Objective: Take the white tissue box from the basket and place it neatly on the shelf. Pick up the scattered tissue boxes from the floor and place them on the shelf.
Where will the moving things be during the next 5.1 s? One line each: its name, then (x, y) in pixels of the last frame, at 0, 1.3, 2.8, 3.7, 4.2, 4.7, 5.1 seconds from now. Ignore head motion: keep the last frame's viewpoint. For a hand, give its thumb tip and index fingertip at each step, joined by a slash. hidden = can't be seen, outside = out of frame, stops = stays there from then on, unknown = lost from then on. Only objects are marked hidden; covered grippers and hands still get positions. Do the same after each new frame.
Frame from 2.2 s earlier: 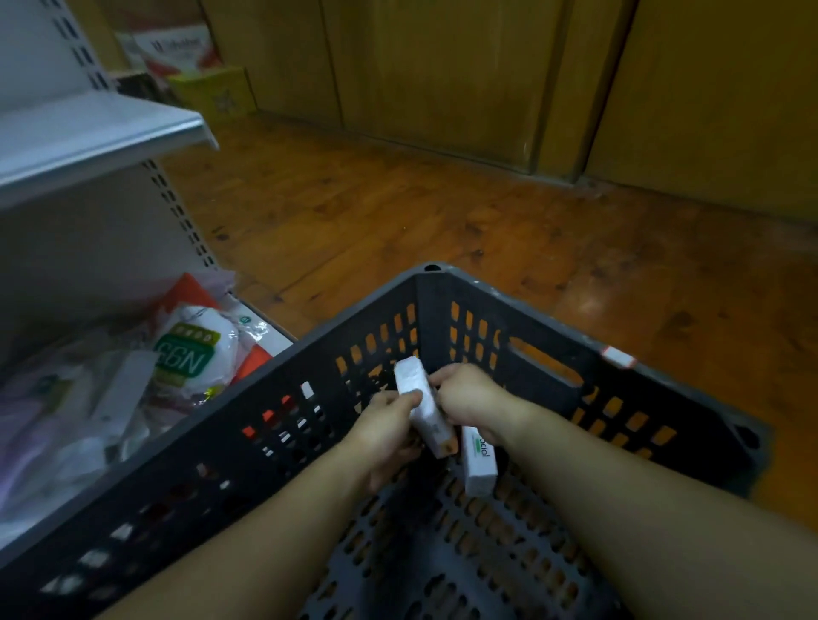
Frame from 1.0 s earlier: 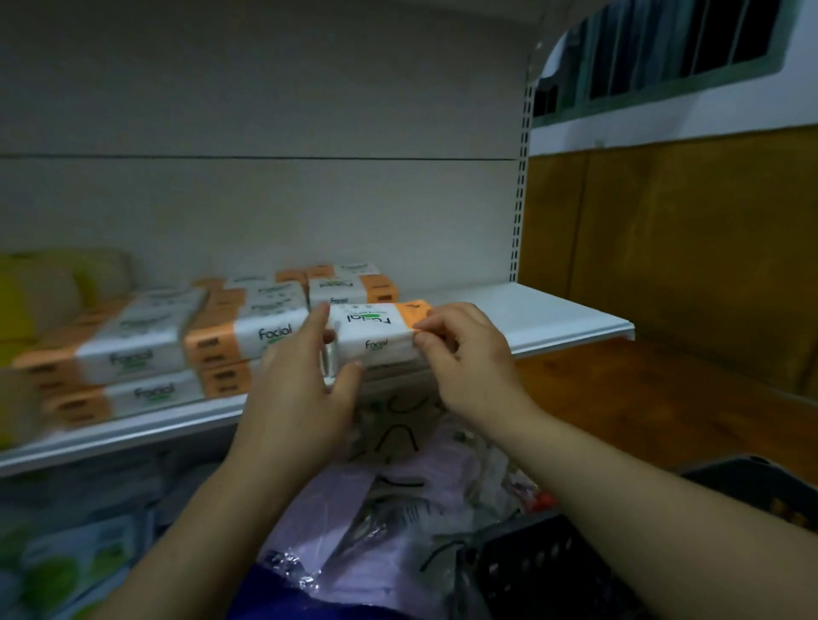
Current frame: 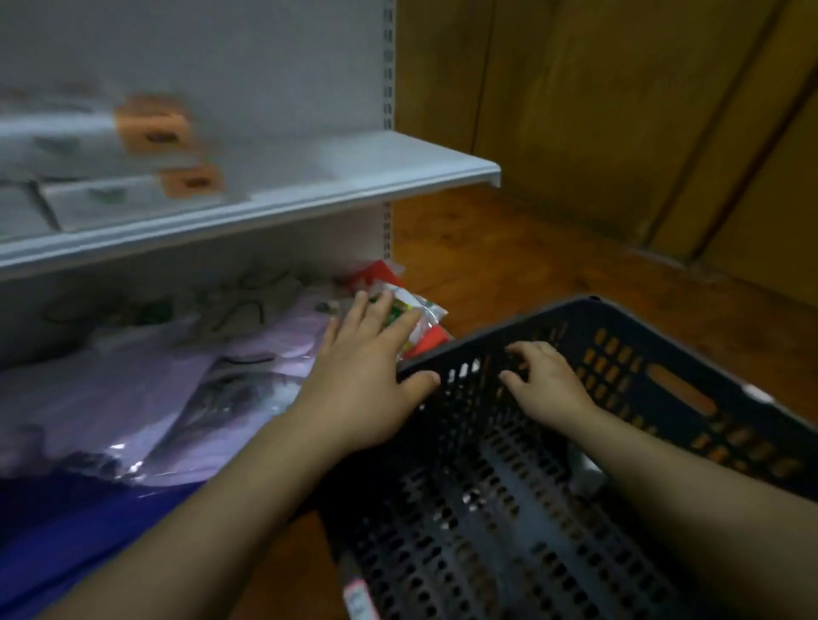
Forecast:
white and orange tissue pack: (585, 473) (525, 373) outside outside outside outside outside
left hand: (443, 366)/(422, 290) (505, 375)/(510, 381) outside outside outside outside outside
right hand: (499, 370)/(505, 346) (557, 327)/(551, 325) outside outside outside outside outside

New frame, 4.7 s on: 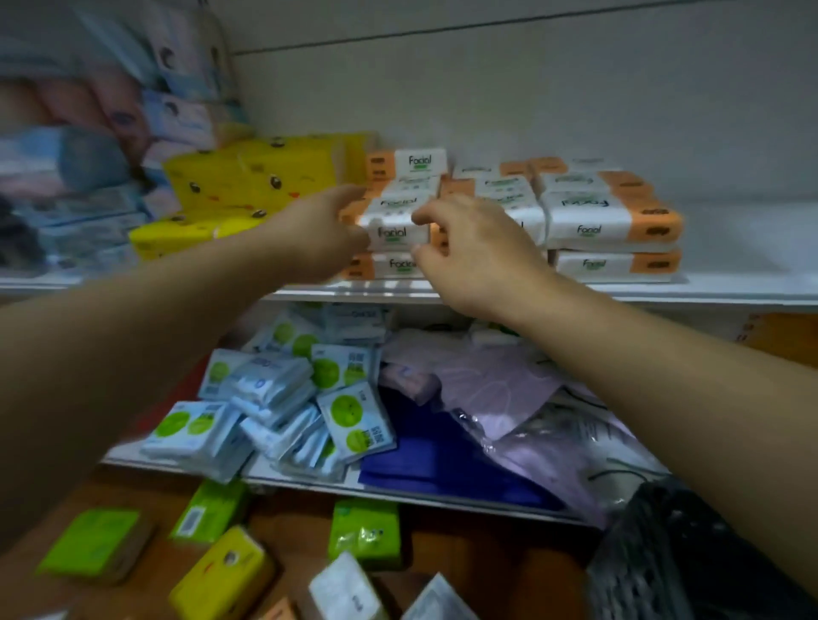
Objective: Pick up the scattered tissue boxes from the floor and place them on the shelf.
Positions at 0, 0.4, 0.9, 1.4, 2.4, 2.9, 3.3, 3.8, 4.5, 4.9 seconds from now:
yellow tissue pack with cartoon face: hidden outside outside (329, 599) (282, 434) (154, 263) (133, 204) (155, 201) stops
left hand: (376, 223)/(366, 173) (310, 417)/(318, 363) (312, 610)/(318, 581) (323, 558)/(319, 569) (273, 418)/(251, 404) (132, 275)/(92, 236) (93, 216)/(98, 193) (152, 273)/(105, 215) (349, 606)/(350, 526) outside
right hand: (414, 233)/(409, 205) (373, 392)/(369, 378) outside/(368, 600) (371, 592)/(373, 599) (343, 429)/(382, 363) (238, 293)/(228, 207) (172, 186)/(177, 142) (164, 268)/(167, 192) (390, 606)/(406, 547) outside

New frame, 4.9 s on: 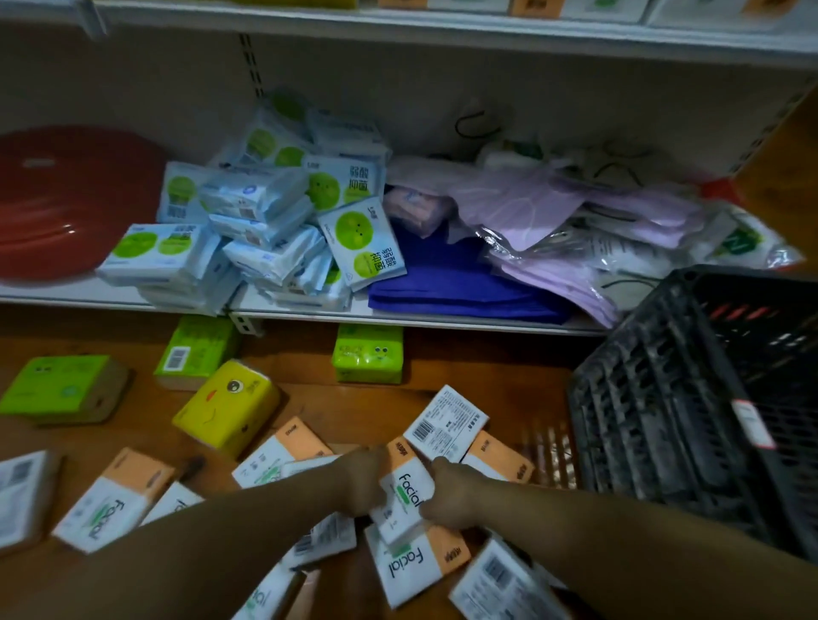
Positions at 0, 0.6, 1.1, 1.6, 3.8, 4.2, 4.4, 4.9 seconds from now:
white and orange tissue pack: (403, 490) (416, 368) (426, 191) outside hidden hidden outside outside
white and orange tissue pack: (446, 424) (446, 424) (446, 424) hidden (435, 434) (422, 379) (408, 329) outside
left hand: (383, 491)/(380, 458) (389, 380)/(376, 351) (382, 216)/(369, 168) outside (419, 455)/(425, 444) (390, 356)/(388, 371) (371, 340)/(362, 343) (392, 71)/(401, 1)
right hand: (420, 503)/(428, 472) (444, 352)/(459, 334) (442, 256)/(460, 178) outside (449, 441)/(477, 392) (451, 354)/(458, 368) (443, 334)/(449, 332) (517, 100)/(523, 23)

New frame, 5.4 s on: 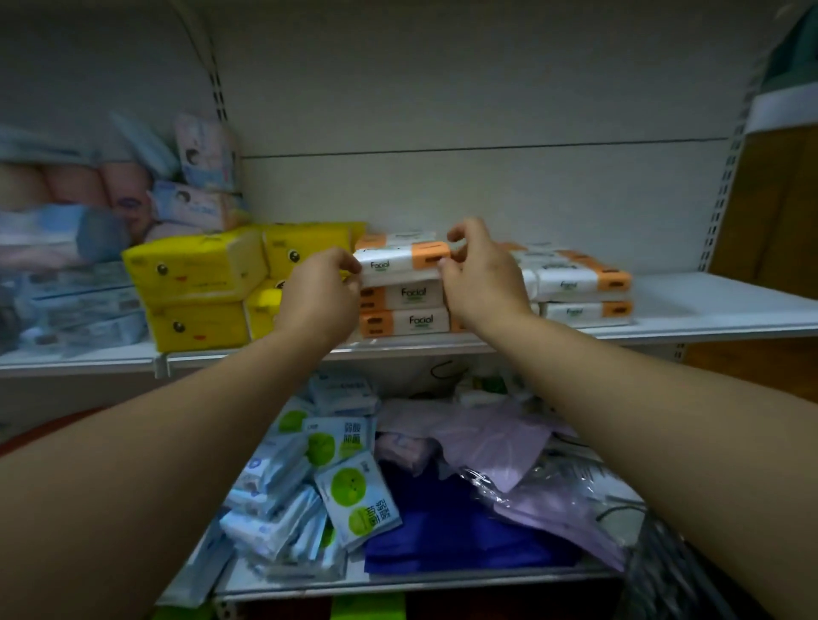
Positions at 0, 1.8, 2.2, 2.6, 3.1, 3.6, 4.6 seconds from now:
white and orange tissue pack: hidden outside outside (443, 595) (470, 402) (496, 255) (485, 259)
left hand: (353, 268)/(357, 262) outside outside (397, 589)/(390, 584) (431, 436)/(421, 389) (458, 245)/(463, 233) (419, 586)/(399, 507)
right hand: (442, 250)/(443, 236) outside outside (467, 617)/(472, 554) (507, 447)/(510, 406) (535, 245)/(528, 240) (472, 586)/(472, 536)

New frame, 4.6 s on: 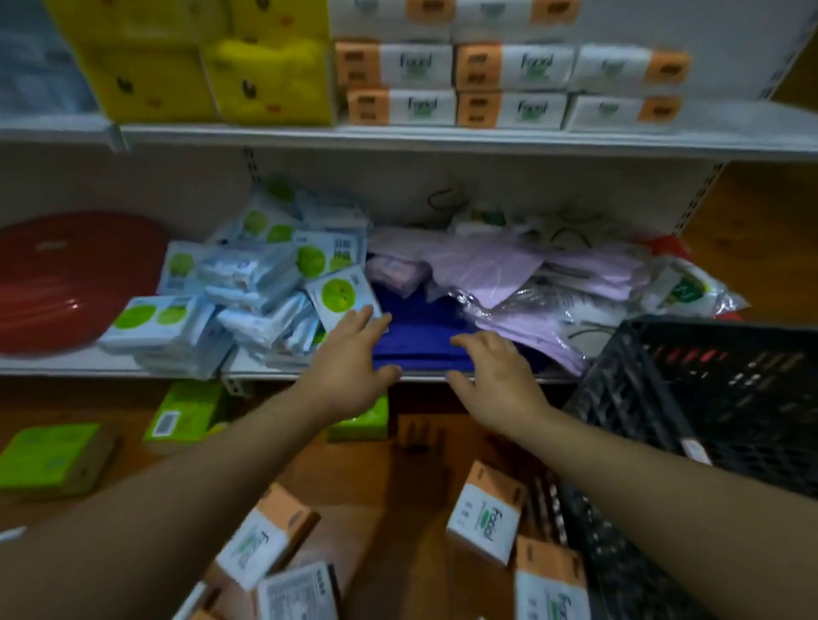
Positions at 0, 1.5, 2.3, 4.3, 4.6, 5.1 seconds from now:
white and orange tissue pack: (486, 511) (441, 268) outside hidden hidden outside
white and orange tissue pack: (551, 582) (551, 582) hidden (491, 550) (438, 444) (446, 132)
left hand: (400, 367)/(386, 307) (408, 297)/(393, 266) (638, 33)/outside (469, 569)/(456, 538) (417, 454)/(391, 409) (395, 222)/(389, 172)
right hand: (447, 371)/(453, 337) (461, 320)/(472, 265) (717, 16)/outside (488, 510)/(482, 494) (458, 423)/(460, 390) (463, 241)/(457, 187)

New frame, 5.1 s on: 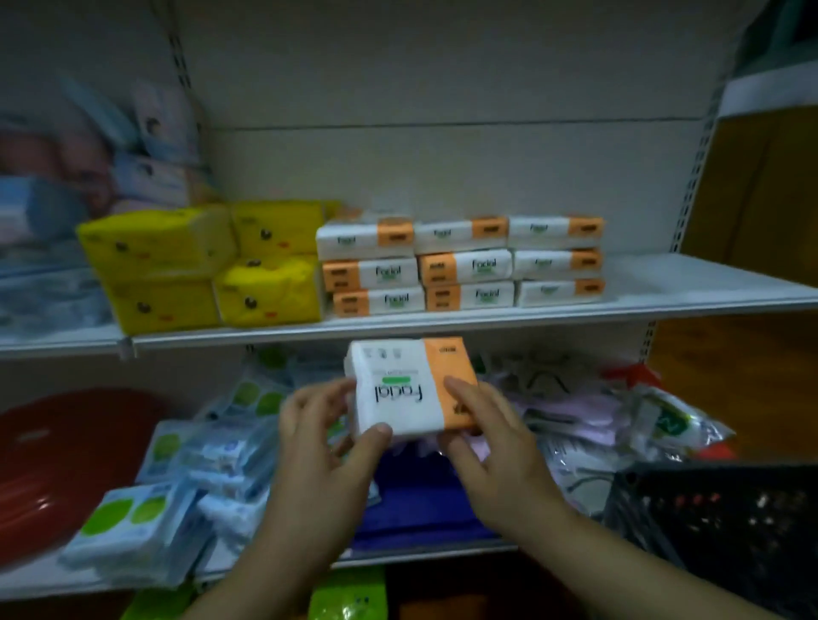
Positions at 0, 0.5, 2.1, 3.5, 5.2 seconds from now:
white and orange tissue pack: (412, 386) (367, 182) hidden (384, 202) hidden
white and orange tissue pack: hidden hidden outside (482, 288) hidden
left hand: (377, 419)/(369, 383) (333, 193)/(321, 184) outside (423, 326)/(417, 287) outside
right hand: (442, 430)/(431, 382) (406, 191)/(396, 170) outside (472, 337)/(487, 289) outside/(256, 619)

